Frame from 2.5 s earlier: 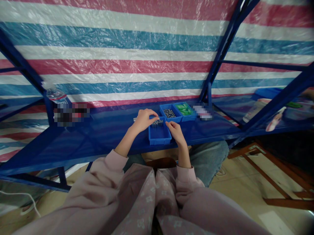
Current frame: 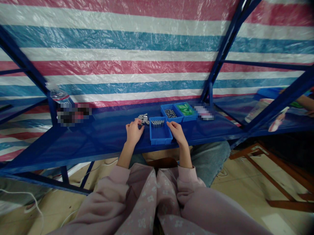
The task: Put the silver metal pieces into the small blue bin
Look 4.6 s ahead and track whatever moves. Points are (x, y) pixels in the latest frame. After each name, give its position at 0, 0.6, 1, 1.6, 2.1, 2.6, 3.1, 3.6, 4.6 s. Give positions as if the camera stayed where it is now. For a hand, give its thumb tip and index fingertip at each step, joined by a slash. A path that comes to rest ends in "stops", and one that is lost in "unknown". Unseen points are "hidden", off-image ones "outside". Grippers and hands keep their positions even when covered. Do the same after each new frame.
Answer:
silver metal rod: (141, 125) (141, 124) (141, 122) (163, 122) hidden hidden hidden hidden hidden
left hand: (143, 126)/(142, 122) (143, 126)/(141, 124) (143, 123)/(142, 123) (165, 125)/(164, 124) (163, 125)/(163, 124) (162, 124)/(164, 121) (164, 124)/(164, 121) (163, 124)/(164, 123) (135, 120)/(139, 118)

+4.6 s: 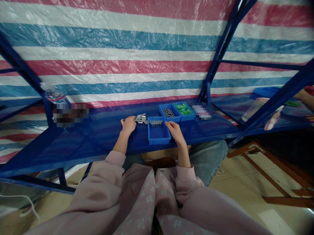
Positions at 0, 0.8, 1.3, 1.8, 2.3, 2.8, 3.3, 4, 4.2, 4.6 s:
silver metal rod: hidden hidden (133, 122) (132, 122) (134, 120) (143, 115) (154, 124) hidden hidden hidden
left hand: (133, 121)/(137, 118) (136, 123)/(134, 122) (135, 122)/(134, 122) (134, 122)/(134, 122) (133, 120)/(133, 120) (141, 116)/(141, 116) (156, 125)/(155, 124) (153, 126)/(154, 123) stops

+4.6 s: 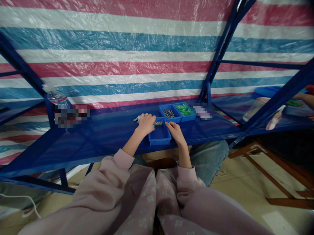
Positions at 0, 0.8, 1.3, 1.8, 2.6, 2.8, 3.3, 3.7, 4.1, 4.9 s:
silver metal rod: hidden hidden hidden hidden (136, 123) (136, 124) (138, 124) (138, 123) (139, 122) (158, 123)
left hand: (154, 127)/(154, 123) (138, 119)/(140, 118) (139, 124)/(139, 121) (138, 124)/(141, 119) (137, 123)/(135, 124) (138, 124)/(136, 124) (139, 125)/(138, 123) (138, 123)/(136, 124) (139, 122)/(137, 122) (159, 124)/(157, 124)

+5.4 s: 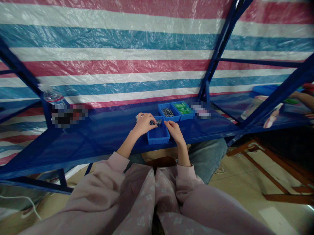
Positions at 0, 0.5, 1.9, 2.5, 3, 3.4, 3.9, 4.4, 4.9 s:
silver metal rod: hidden hidden hidden (137, 124) (139, 116) (159, 122) hidden hidden hidden
left hand: (157, 126)/(156, 125) (155, 126)/(155, 124) (142, 124)/(140, 123) (137, 125)/(136, 125) (138, 116)/(138, 118) (161, 124)/(159, 124) (156, 125)/(158, 124) (147, 115)/(146, 114) (136, 122)/(136, 120)

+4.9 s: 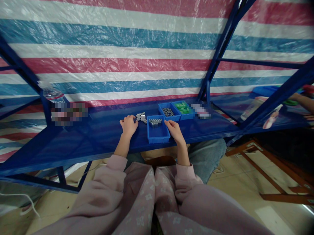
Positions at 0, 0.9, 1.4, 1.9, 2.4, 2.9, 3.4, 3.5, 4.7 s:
silver metal rod: hidden (137, 119) (143, 113) (161, 120) hidden hidden hidden hidden hidden
left hand: (136, 121)/(136, 119) (136, 120)/(135, 120) (143, 113)/(143, 114) (162, 121)/(161, 122) (161, 123)/(159, 124) (159, 125)/(160, 123) (159, 125)/(160, 123) (158, 125)/(159, 123) (144, 114)/(145, 113)

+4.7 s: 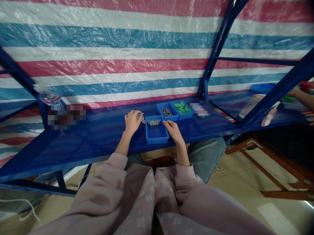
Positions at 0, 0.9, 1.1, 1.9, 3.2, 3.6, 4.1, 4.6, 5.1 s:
silver metal rod: hidden hidden hidden (136, 123) (137, 121) (139, 119) (153, 121) (153, 124) hidden
left hand: (142, 114)/(143, 114) (144, 124)/(142, 122) (143, 123)/(141, 123) (138, 123)/(135, 123) (138, 122)/(136, 122) (138, 119)/(137, 120) (153, 120)/(152, 120) (154, 126)/(154, 126) (154, 129)/(154, 126)

